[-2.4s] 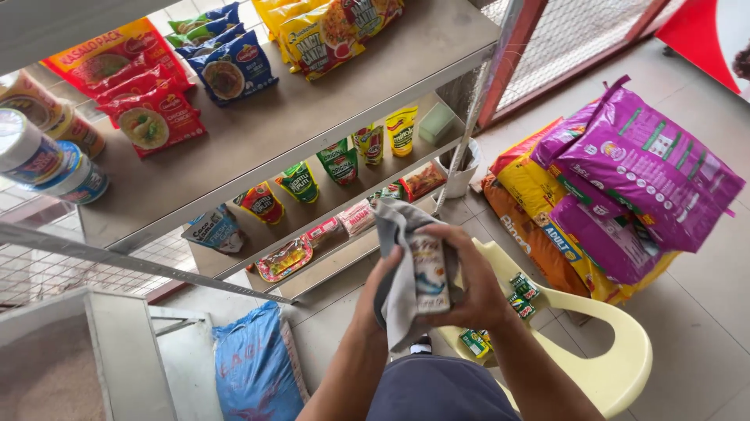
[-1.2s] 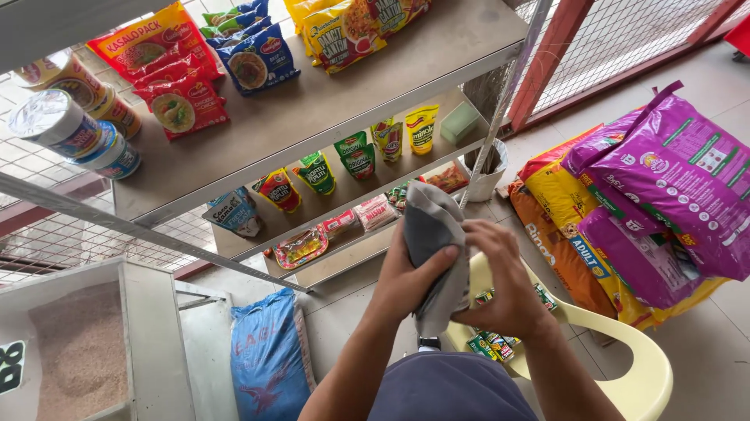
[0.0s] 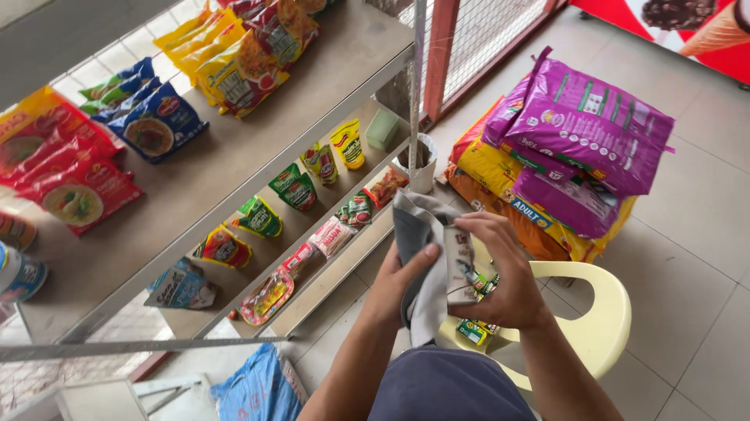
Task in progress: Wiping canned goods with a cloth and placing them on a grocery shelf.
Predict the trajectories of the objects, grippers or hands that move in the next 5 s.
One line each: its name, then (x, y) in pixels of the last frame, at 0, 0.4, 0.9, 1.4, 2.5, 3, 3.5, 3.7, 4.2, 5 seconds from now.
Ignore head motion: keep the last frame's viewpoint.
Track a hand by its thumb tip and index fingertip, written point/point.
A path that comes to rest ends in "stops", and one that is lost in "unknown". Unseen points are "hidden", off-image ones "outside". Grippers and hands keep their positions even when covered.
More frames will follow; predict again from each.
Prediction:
gray and white cloth: (420, 262) (394, 268) (365, 283) (360, 313) (340, 281) (351, 257) (371, 238) (397, 235) (397, 246) (335, 262)
white Uni-Pak mackerel can: (458, 264) (418, 305) (391, 321) (391, 317) (371, 273) (385, 257) (405, 252) (431, 231) (429, 238) (372, 269)
left hand: (431, 249)/(431, 231) (396, 251)/(407, 244) (372, 275)/(384, 260) (368, 301)/(383, 287) (340, 267)/(352, 252) (349, 242)/(353, 231) (375, 226)/(370, 213) (401, 219)/(406, 214) (402, 233)/(406, 225) (338, 250)/(343, 236)
right hand: (439, 303)/(463, 223) (396, 345)/(415, 266) (369, 354)/(391, 280) (371, 350)/(407, 283) (358, 323)/(362, 236) (374, 296)/(369, 216) (395, 292)/(395, 211) (414, 272)/(426, 191) (421, 269)/(424, 193) (374, 308)/(350, 225)

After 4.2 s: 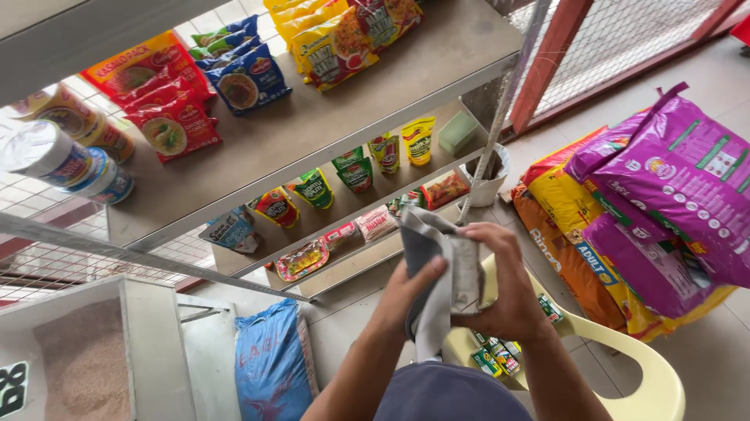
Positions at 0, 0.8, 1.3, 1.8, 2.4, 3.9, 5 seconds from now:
gray and white cloth: (429, 271) (361, 270) (425, 261) (486, 253) (424, 249) (460, 305) (463, 305)
white Uni-Pak mackerel can: (464, 276) (395, 291) (462, 287) (532, 296) (475, 295) (492, 337) (489, 310)
left hand: (437, 261)/(445, 251) (367, 261)/(377, 245) (436, 252)/(445, 238) (512, 258)/(510, 240) (413, 269)/(432, 237) (491, 311)/(488, 275) (456, 325)/(465, 265)
right hand: (446, 306)/(472, 231) (385, 332)/(384, 244) (437, 319)/(472, 239) (499, 329)/(550, 252) (468, 317)/(488, 274) (471, 348)/(505, 270) (464, 314)/(473, 274)

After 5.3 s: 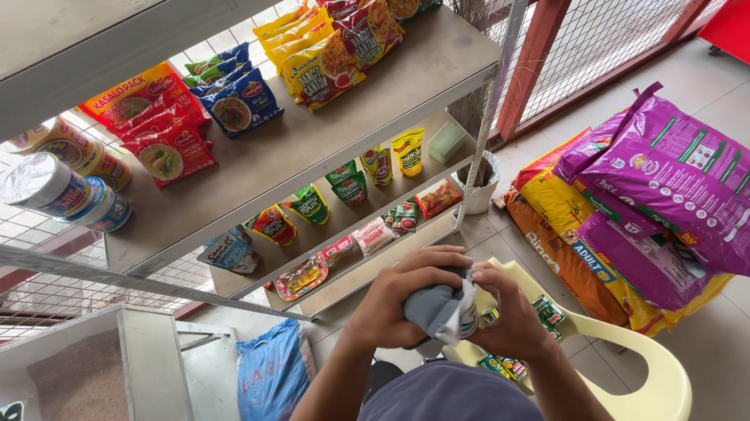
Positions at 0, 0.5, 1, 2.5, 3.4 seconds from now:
gray and white cloth: (438, 309) (433, 314) (439, 295) (451, 286) (411, 298)
white Uni-Pak mackerel can: (465, 311) (458, 311) (452, 276) (471, 255) (441, 254)
left hand: (446, 323)/(458, 285) (452, 324)/(453, 291) (463, 290)/(436, 260) (480, 288)/(449, 230) (425, 307)/(411, 248)
right hand: (451, 330)/(479, 276) (445, 324)/(467, 282) (440, 312)/(475, 278) (498, 253)/(477, 240) (456, 266)/(445, 223)

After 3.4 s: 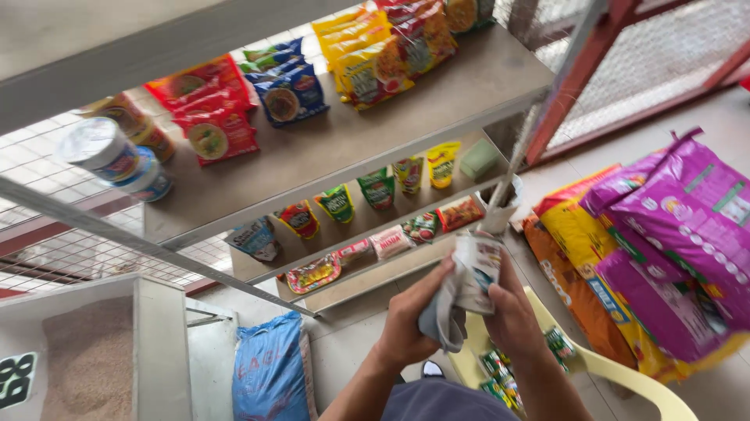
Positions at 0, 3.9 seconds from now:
gray and white cloth: (443, 313) (351, 360)
left hand: (456, 324)/(449, 262) (364, 358)/(363, 350)
right hand: (492, 287)/(481, 242) (468, 407)/(472, 406)

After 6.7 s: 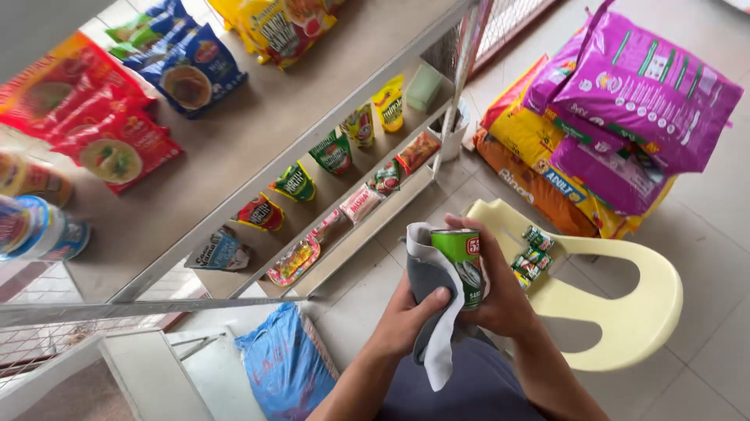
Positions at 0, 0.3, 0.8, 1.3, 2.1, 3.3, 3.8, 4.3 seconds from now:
gray and white cloth: (431, 298) (416, 275) (458, 261) (457, 259) (456, 265) (287, 353) (283, 349) (286, 347)
green 555 sardines can: (461, 264) (454, 297) (499, 300) (504, 289) (495, 227) (321, 348) (320, 343) (325, 335)
left hand: (444, 291)/(442, 257) (428, 265)/(429, 241) (470, 249)/(465, 229) (468, 248)/(464, 230) (472, 253)/(467, 227) (286, 347)/(299, 310) (283, 349)/(289, 319) (284, 338)/(295, 308)
right hand: (442, 314)/(466, 221) (439, 335)/(459, 244) (491, 334)/(501, 247) (509, 327)/(490, 238) (479, 288)/(498, 188) unknown

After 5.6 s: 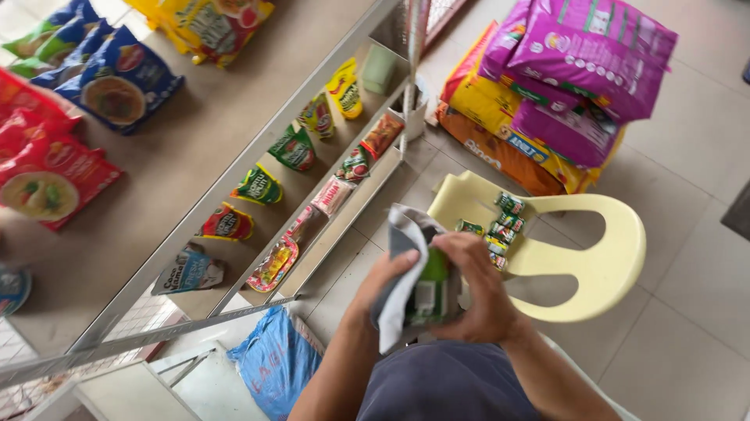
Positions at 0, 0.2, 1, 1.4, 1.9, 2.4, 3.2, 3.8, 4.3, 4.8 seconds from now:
gray and white cloth: (401, 269) (399, 269) (413, 294) (365, 277) (342, 278) (327, 276) (335, 249) (356, 226) (399, 212) (431, 225)
green 555 sardines can: (430, 287) (425, 292) (430, 250) (398, 289) (379, 283) (365, 278) (369, 253) (391, 214) (436, 203) (447, 173)
left hand: (415, 259)/(430, 247) (408, 265)/(426, 257) (427, 288)/(424, 251) (377, 265)/(385, 242) (354, 266)/(350, 237) (329, 260)/(344, 233) (329, 230)/(358, 209) (348, 189)/(382, 178) (399, 176)/(430, 167) (437, 198)/(430, 176)
right hand: (426, 314)/(445, 236) (419, 327)/(445, 254) (428, 311)/(428, 233) (415, 331)/(404, 248) (389, 313)/(348, 247) (386, 305)/(327, 240) (385, 297)/(341, 209) unknown

